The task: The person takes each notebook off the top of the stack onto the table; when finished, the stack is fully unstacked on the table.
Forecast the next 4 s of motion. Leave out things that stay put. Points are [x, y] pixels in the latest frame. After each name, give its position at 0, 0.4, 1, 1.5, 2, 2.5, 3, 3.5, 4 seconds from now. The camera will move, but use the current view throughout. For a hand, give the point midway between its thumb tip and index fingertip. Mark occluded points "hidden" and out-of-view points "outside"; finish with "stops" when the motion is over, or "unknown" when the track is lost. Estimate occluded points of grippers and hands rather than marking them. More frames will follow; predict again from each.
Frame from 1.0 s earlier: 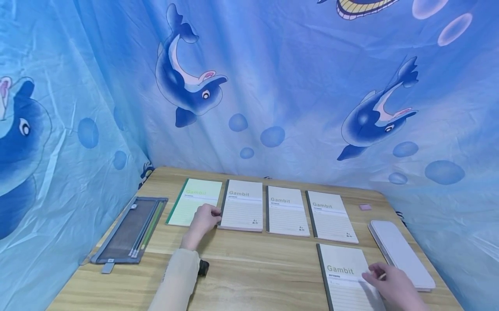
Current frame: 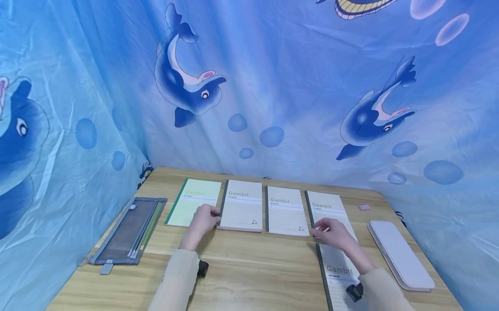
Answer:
right hand: [310, 232] [288, 219] [265, 211] [258, 213] [255, 210] [253, 208] [254, 209] [256, 209] [261, 208]

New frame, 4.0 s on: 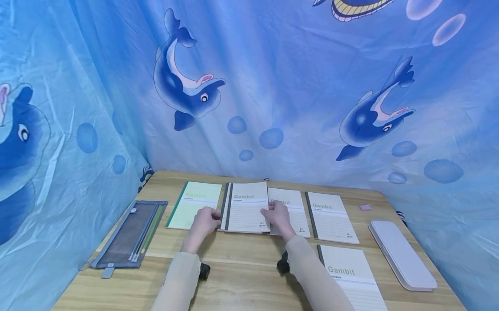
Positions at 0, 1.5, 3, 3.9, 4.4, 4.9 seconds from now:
cream Gambit notebook with dark spine: [248, 206] [279, 215] [299, 265] [297, 276] stops
right hand: [261, 210] [294, 217] [315, 269] [315, 285] [314, 288] [313, 289]

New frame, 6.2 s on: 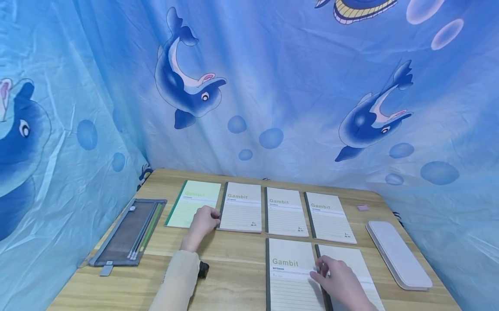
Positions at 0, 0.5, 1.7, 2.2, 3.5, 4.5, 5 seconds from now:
right hand: [310, 275] [298, 250] [265, 208] [255, 208] [253, 211] [258, 209] [262, 207]

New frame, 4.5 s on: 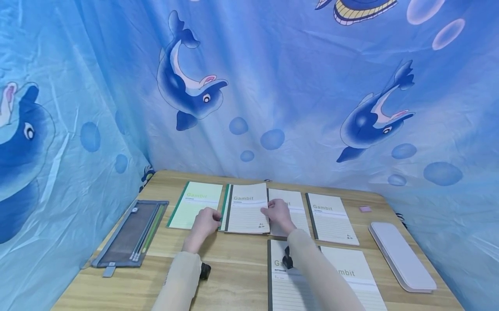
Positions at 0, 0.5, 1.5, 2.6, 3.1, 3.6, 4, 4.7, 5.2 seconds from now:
cream Gambit notebook with dark spine: [247, 208] [250, 209] [252, 233] [244, 272] [241, 274] stops
right hand: [260, 210] [263, 208] [268, 234] [260, 275] [256, 281] [255, 282] [257, 284] [260, 276] [267, 257]

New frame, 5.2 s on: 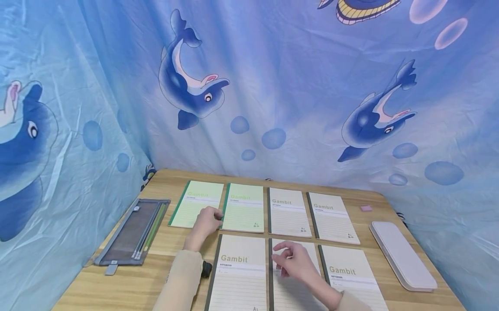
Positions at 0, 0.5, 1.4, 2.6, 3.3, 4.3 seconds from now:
left hand: [217, 221] [217, 221] [217, 222] [217, 221] [219, 211] [224, 207]
right hand: [268, 256] [271, 230] [260, 216] stops

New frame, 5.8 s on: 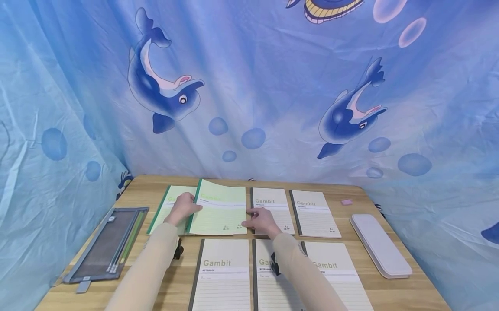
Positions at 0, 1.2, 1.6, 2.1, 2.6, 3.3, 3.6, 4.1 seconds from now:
light green Gambit notebook: [219, 208] [173, 200] [150, 222] [144, 257] [148, 274] [150, 277] stops
left hand: [192, 208] [147, 198] [121, 220] [117, 251] [120, 272] [124, 283] [123, 286] unknown

